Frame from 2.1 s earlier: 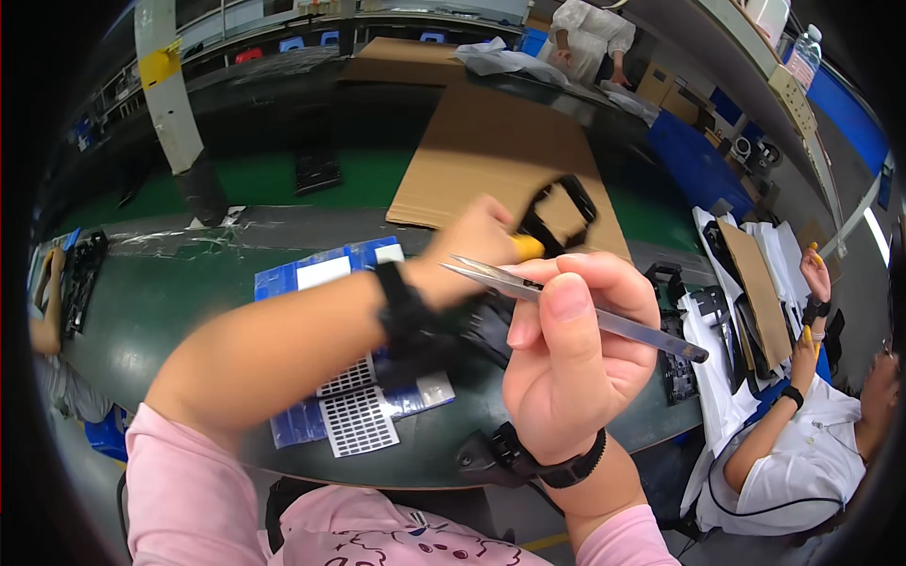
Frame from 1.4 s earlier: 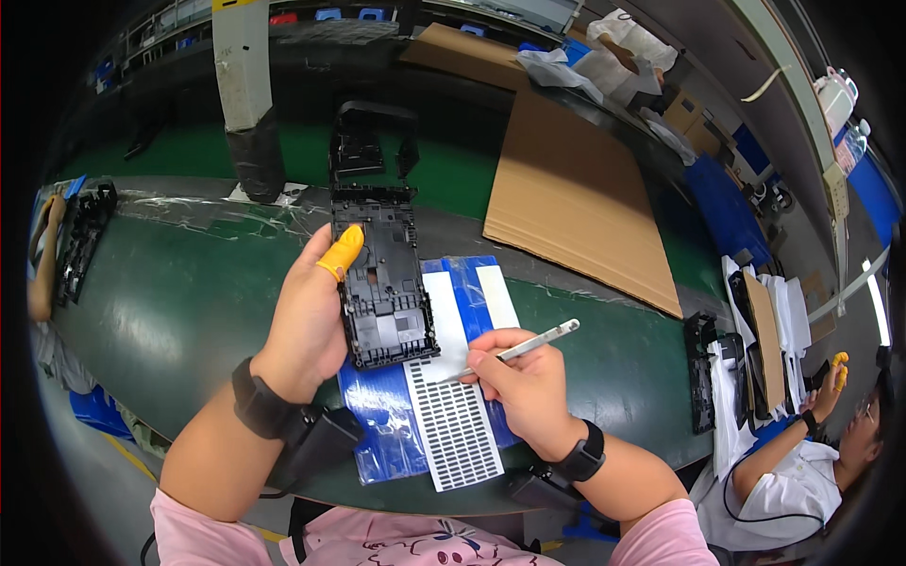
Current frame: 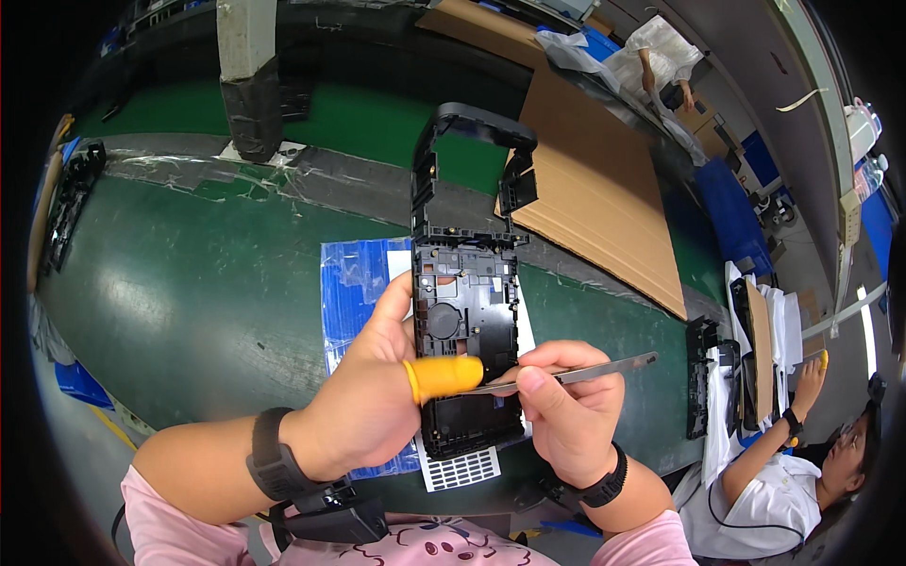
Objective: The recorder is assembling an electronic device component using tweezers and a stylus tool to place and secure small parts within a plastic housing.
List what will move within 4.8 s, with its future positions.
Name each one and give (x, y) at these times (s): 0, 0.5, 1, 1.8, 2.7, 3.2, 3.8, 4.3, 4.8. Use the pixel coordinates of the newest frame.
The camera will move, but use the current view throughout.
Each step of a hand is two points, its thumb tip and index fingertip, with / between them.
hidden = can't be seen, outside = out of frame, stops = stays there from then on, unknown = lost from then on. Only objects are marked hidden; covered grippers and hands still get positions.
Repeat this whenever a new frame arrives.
metal tweezers: (559, 378) (534, 332) (507, 346) (571, 365) (562, 361) (595, 344) (754, 413) (782, 373) (636, 323)
black plastic device housing: (469, 287) (348, 175) (352, 200) (475, 300) (476, 303) (463, 285) (484, 144) stops
black plastic device housing: (699, 378) (699, 378) (699, 378) (699, 378) (699, 378) (699, 378) (699, 378) (698, 379) (421, 154)
left hand: (472, 350)/(464, 273) (364, 235)/(349, 145) (312, 185)/(349, 165) (439, 300)/(466, 271) (439, 301)/(470, 283) (457, 335)/(454, 254) (647, 298)/(654, 285) (691, 364)/(690, 356) (391, 120)/(410, 125)
right hand: (528, 378)/(525, 358) (507, 325)/(504, 313) (468, 348)/(462, 337) (542, 359)/(543, 338) (532, 358)/(529, 337) (585, 331)/(577, 315) (733, 397)/(758, 372) (786, 345)/(795, 338) (614, 313)/(606, 302)

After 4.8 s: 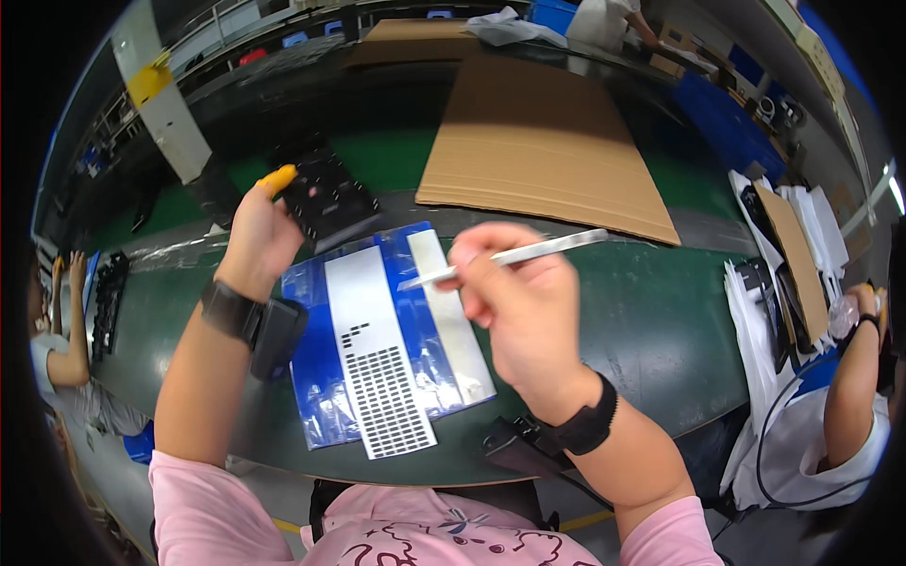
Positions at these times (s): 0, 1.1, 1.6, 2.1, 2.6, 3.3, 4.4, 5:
metal tweezers: (504, 258) (429, 312) (421, 319) (414, 318) (425, 305) (409, 305) (413, 319) (424, 314)
black plastic device housing: (320, 184) (312, 247) (344, 270) (333, 268) (322, 253) (234, 239) (294, 277) (280, 276)
left hand: (289, 169)/(306, 166) (287, 249)/(303, 222) (313, 276)/(337, 249) (313, 278)/(333, 248) (338, 334)/(322, 229) (226, 229)/(241, 210) (306, 288)/(341, 253) (315, 291)/(336, 254)
right hand: (464, 255)/(460, 246) (396, 317)/(396, 303) (395, 322)/(400, 302) (391, 320)/(393, 302) (407, 302)/(408, 283) (377, 310)/(378, 302) (393, 319)/(399, 293) (406, 311)/(408, 290)

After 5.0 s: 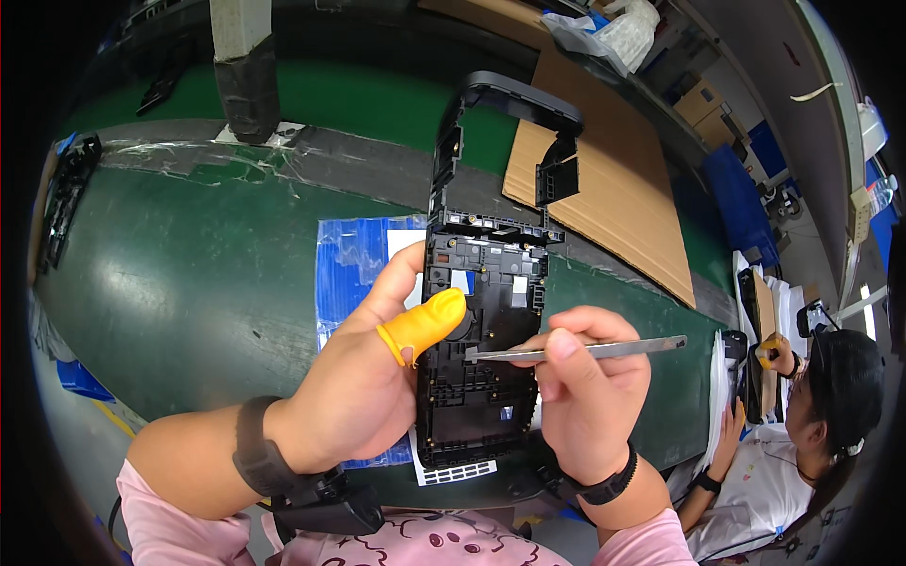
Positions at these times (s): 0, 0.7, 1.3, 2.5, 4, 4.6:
metal tweezers: (580, 351) (546, 294) (586, 254) (574, 265) stops
black plastic device housing: (490, 283) (483, 93) hidden hidden hidden hidden
left hand: (458, 292)/(470, 240) (408, 112)/(409, 96) (421, 249)/(441, 218) (404, 194)/(415, 191) (405, 200)/(420, 199) (402, 203)/(416, 202)
right hand: (561, 343)/(558, 315) (521, 293)/(513, 285) (586, 244)/(577, 243) (565, 260)/(556, 261) (560, 259)/(553, 259) (553, 261)/(546, 262)

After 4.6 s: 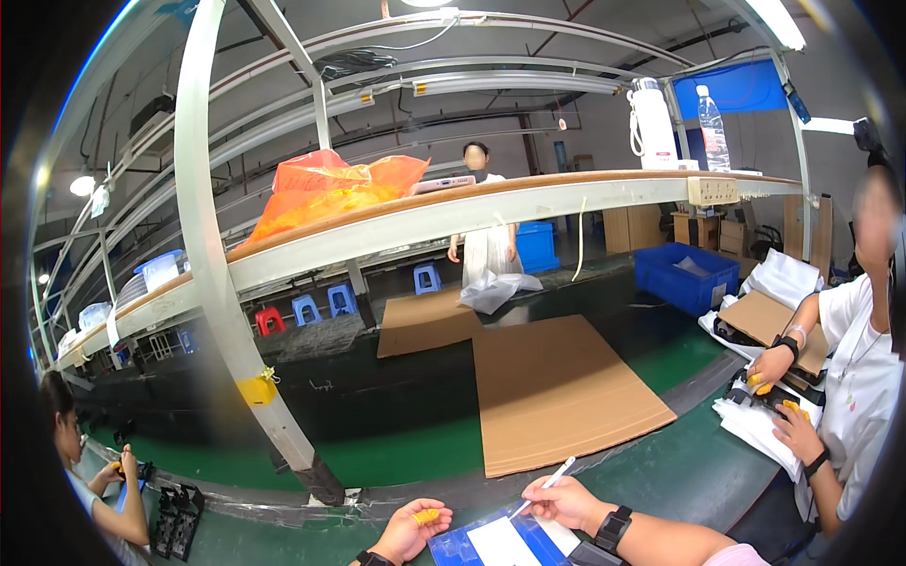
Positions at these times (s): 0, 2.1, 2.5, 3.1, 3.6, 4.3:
metal tweezers: (544, 487) (544, 486) (547, 486) (565, 466) (576, 523) (576, 523)
right hand: (530, 493)/(528, 496) (530, 495)/(527, 496) (530, 492)/(528, 496) (565, 474)/(565, 457) (578, 513)/(577, 501) (617, 466)/(607, 461)

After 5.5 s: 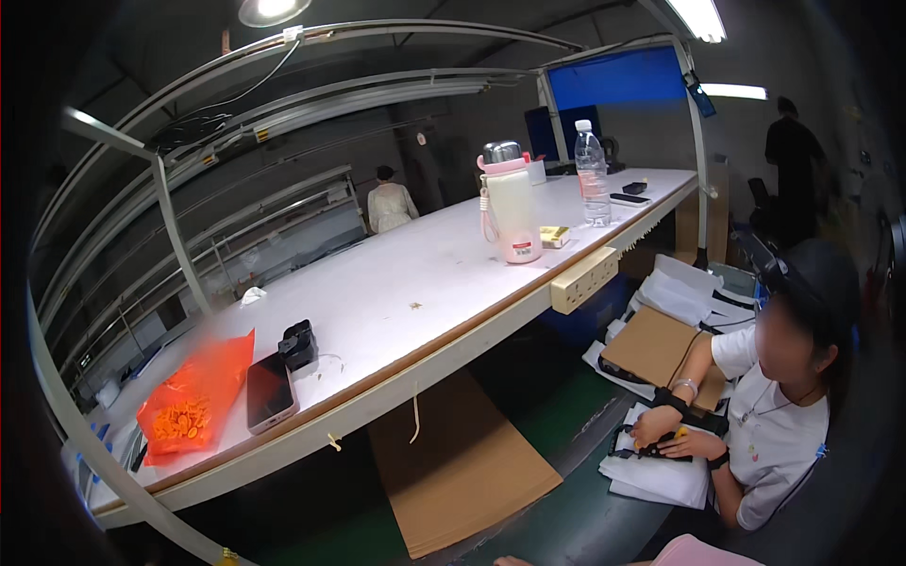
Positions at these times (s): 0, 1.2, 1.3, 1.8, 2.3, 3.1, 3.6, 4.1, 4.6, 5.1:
metal tweezers: hidden hidden hidden hidden hidden (356, 337) (211, 291) (195, 352) (186, 426) (435, 547)
right hand: outside outside/(532, 563) outside/(533, 564) outside (533, 556)/(533, 553) (339, 320)/(329, 321) (170, 296)/(178, 296) (176, 285)/(180, 287) (142, 464)/(127, 452) outside

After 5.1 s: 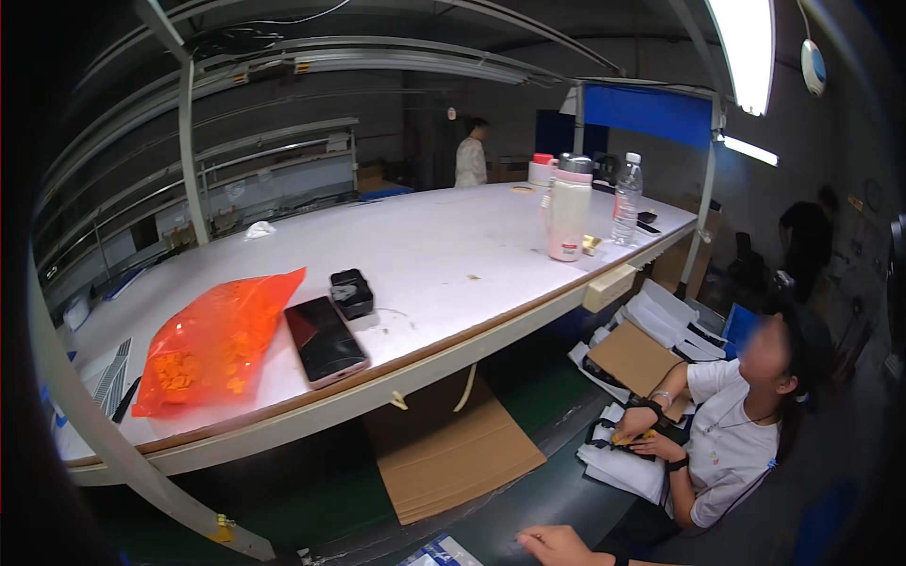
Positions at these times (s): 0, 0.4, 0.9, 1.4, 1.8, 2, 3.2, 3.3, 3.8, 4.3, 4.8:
metal tweezers: (464, 505) (535, 530) (492, 529) (492, 529) hidden hidden hidden hidden hidden hidden hidden
right hand: (519, 545)/(515, 544) (555, 553)/(547, 536) (541, 557)/(534, 539) outside/(495, 553) outside/(481, 558) outside unknown

